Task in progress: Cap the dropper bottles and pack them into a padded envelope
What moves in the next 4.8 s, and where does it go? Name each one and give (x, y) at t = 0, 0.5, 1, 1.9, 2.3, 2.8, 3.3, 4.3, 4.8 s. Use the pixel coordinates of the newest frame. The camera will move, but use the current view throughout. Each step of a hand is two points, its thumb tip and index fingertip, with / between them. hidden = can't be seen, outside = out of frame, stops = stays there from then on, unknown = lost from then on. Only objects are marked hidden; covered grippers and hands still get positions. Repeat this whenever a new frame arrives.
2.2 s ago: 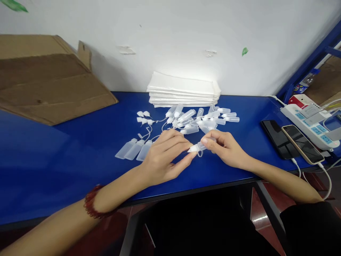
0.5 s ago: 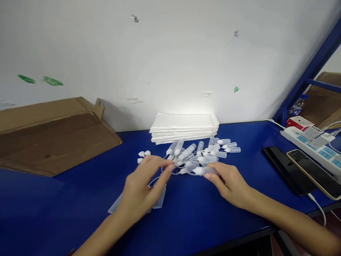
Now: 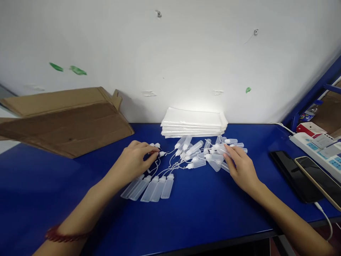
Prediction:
translucent dropper bottle: (167, 188) (167, 188) (167, 188) (169, 188) (192, 176) (205, 181) (203, 187) (208, 175) (211, 169)
white needle-tip cap: hidden hidden (155, 146) (150, 144) (163, 152) (189, 169) (191, 178) (196, 175) (202, 170)
left hand: (160, 153)/(161, 155) (166, 157)/(164, 157) (160, 146)/(155, 146) (155, 145)/(151, 145) (167, 155)/(167, 150) (193, 171)/(194, 167) (195, 179)/(197, 181) (200, 176)/(200, 180) (208, 162)/(204, 183)
right hand: (226, 155)/(221, 145) (226, 154)/(222, 145) (225, 154)/(219, 145) (160, 207)/(166, 180) (190, 189)/(183, 168) (206, 205)/(200, 170) (213, 208)/(196, 179) (213, 168)/(199, 174) (218, 174)/(207, 162)

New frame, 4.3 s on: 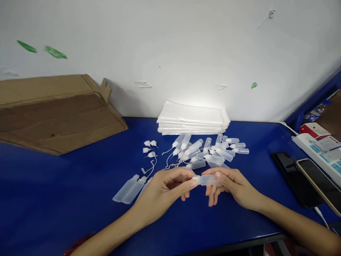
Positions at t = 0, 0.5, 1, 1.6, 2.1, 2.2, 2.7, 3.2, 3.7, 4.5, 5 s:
translucent dropper bottle: (209, 180) (212, 173) (214, 175) (213, 182) (212, 186) (212, 187) (211, 181) (224, 146) stops
translucent dropper bottle: (154, 193) (154, 193) (154, 193) (154, 193) (154, 193) (154, 193) (154, 193) (154, 193) (154, 193) (154, 193) (169, 195)
white needle-tip cap: (196, 181) (202, 175) (204, 177) (206, 185) (204, 187) (204, 189) (201, 183) (216, 142) hidden hidden hidden
white needle-tip cap: (152, 154) (152, 154) (152, 154) (152, 154) (152, 154) (152, 154) (152, 154) (152, 154) (153, 154) (153, 153) (159, 150)
left hand: (200, 181)/(199, 184) (210, 167)/(204, 188) (206, 180)/(208, 182) (205, 188)/(202, 194) (206, 187)/(195, 209) (205, 190)/(196, 206) (199, 185)/(202, 181) (152, 145)/(154, 147) (157, 154)/(155, 156) (156, 153)/(155, 154) (161, 152)/(161, 150)
right hand: (215, 173)/(199, 178) (220, 179)/(209, 166) (218, 171)/(210, 177) (214, 170)/(212, 186) (212, 175)/(214, 192) (210, 173)/(217, 191) (208, 170)/(221, 186) (226, 149)/(222, 142) (200, 172)/(199, 169) (131, 224)/(160, 182) (161, 216)/(166, 183)

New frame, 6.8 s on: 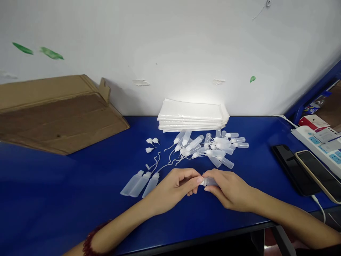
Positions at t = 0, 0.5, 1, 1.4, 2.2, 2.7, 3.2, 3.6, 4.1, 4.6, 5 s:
translucent dropper bottle: (210, 181) (213, 173) (209, 181) (214, 182) (213, 179) (212, 182) (215, 186) (214, 185) (209, 178) (211, 179) (212, 176)
white needle-tip cap: (203, 181) (205, 173) (205, 181) (205, 182) (206, 179) (207, 182) (204, 185) (205, 185) (199, 178) (200, 180) (200, 176)
left hand: (204, 178)/(201, 189) (205, 182)/(201, 194) (206, 177)/(196, 195) (204, 186)/(210, 189) (205, 182)/(198, 194) (207, 182)/(198, 195) (209, 188)/(211, 189) (208, 183)/(201, 200) (200, 174)/(195, 190) (203, 181)/(203, 191) (205, 178)/(203, 195)
right hand: (206, 187)/(201, 181) (209, 179)/(200, 172) (208, 186)/(199, 179) (208, 190)/(200, 179) (210, 186)/(200, 177) (209, 189)/(199, 183) (207, 190)/(204, 176) (208, 192)/(205, 177) (213, 184)/(206, 174) (213, 180)/(206, 181) (216, 181)/(207, 171)

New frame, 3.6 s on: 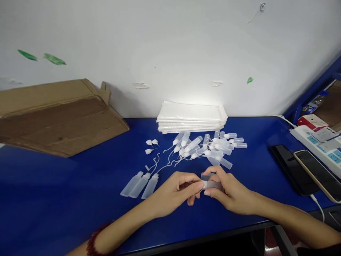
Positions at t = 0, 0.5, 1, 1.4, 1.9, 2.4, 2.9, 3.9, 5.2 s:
translucent dropper bottle: (212, 185) (207, 178) (209, 179) (209, 176) (208, 180) (209, 181) (210, 168) (220, 144) (221, 143)
white needle-tip cap: (203, 185) (197, 178) (198, 180) (198, 176) (198, 181) (198, 182) (201, 169) (209, 146) hidden
left hand: (206, 183)/(199, 200) (198, 175)/(193, 190) (201, 182)/(201, 191) (203, 178)/(201, 195) (200, 179)/(190, 202) (202, 176)/(197, 195) (197, 169)/(196, 187) (149, 151)/(145, 152) (157, 152)/(153, 153)
right hand: (205, 192)/(203, 177) (211, 184)/(204, 175) (210, 180)/(204, 181) (214, 181)/(205, 172) (213, 186)/(205, 174) (213, 185)/(205, 181) (214, 169)/(207, 168) (219, 151)/(212, 144) (187, 192)/(183, 190)

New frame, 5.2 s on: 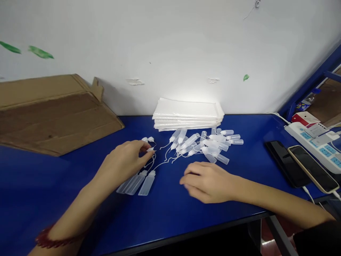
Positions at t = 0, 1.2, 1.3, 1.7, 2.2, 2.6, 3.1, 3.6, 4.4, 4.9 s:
translucent dropper bottle: (147, 184) (189, 161) (195, 164) (200, 168) (202, 175) (204, 171) (206, 173) stops
white needle-tip cap: (150, 150) (173, 155) (176, 159) (184, 164) (192, 168) (193, 166) (195, 168) (193, 169) (193, 169) (195, 173)
left hand: (153, 149)/(149, 151) (176, 158)/(175, 154) (178, 162)/(179, 157) (186, 167)/(186, 161) (190, 169)/(191, 166) (193, 170)/(194, 168) (193, 173)/(197, 172) (195, 172)/(199, 171) (194, 174)/(198, 170) (195, 177)/(198, 185)
right hand: (184, 187)/(181, 186) (185, 170)/(182, 154) (192, 169)/(188, 155) (192, 181)/(193, 161) (191, 186)/(193, 165) (199, 176)/(200, 169) (196, 181)/(199, 176) (200, 178)/(200, 170) (199, 175)/(199, 171) (200, 179)/(200, 171)

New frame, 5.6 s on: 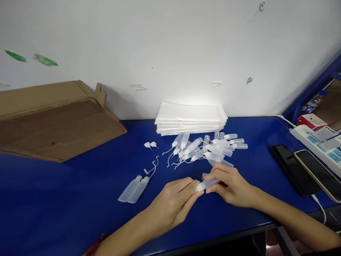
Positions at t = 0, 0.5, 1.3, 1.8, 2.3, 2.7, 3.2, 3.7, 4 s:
translucent dropper bottle: (210, 183) (209, 191) (210, 187) (209, 188) (209, 189) (210, 169) (208, 136) hidden hidden
white needle-tip cap: (200, 187) (200, 191) (200, 187) (200, 187) (199, 191) (202, 168) (201, 134) hidden hidden
white needle-tip cap: (147, 145) (147, 145) (147, 145) (147, 145) (147, 145) (147, 145) (147, 145) (144, 148) (141, 150)
left hand: (199, 190)/(203, 196) (203, 186)/(199, 211) (200, 187)/(201, 197) (201, 187)/(195, 209) (198, 194)/(202, 198) (185, 170)/(188, 171) (144, 147)/(150, 140) (145, 149)/(149, 147) (142, 150)/(146, 148)
right hand: (206, 187)/(203, 183) (203, 200)/(205, 187) (205, 193)/(200, 186) (207, 195)/(202, 183) (206, 198)/(201, 193) (212, 175)/(204, 164) (206, 138)/(203, 133) (166, 167)/(171, 164) (125, 201)/(152, 176)

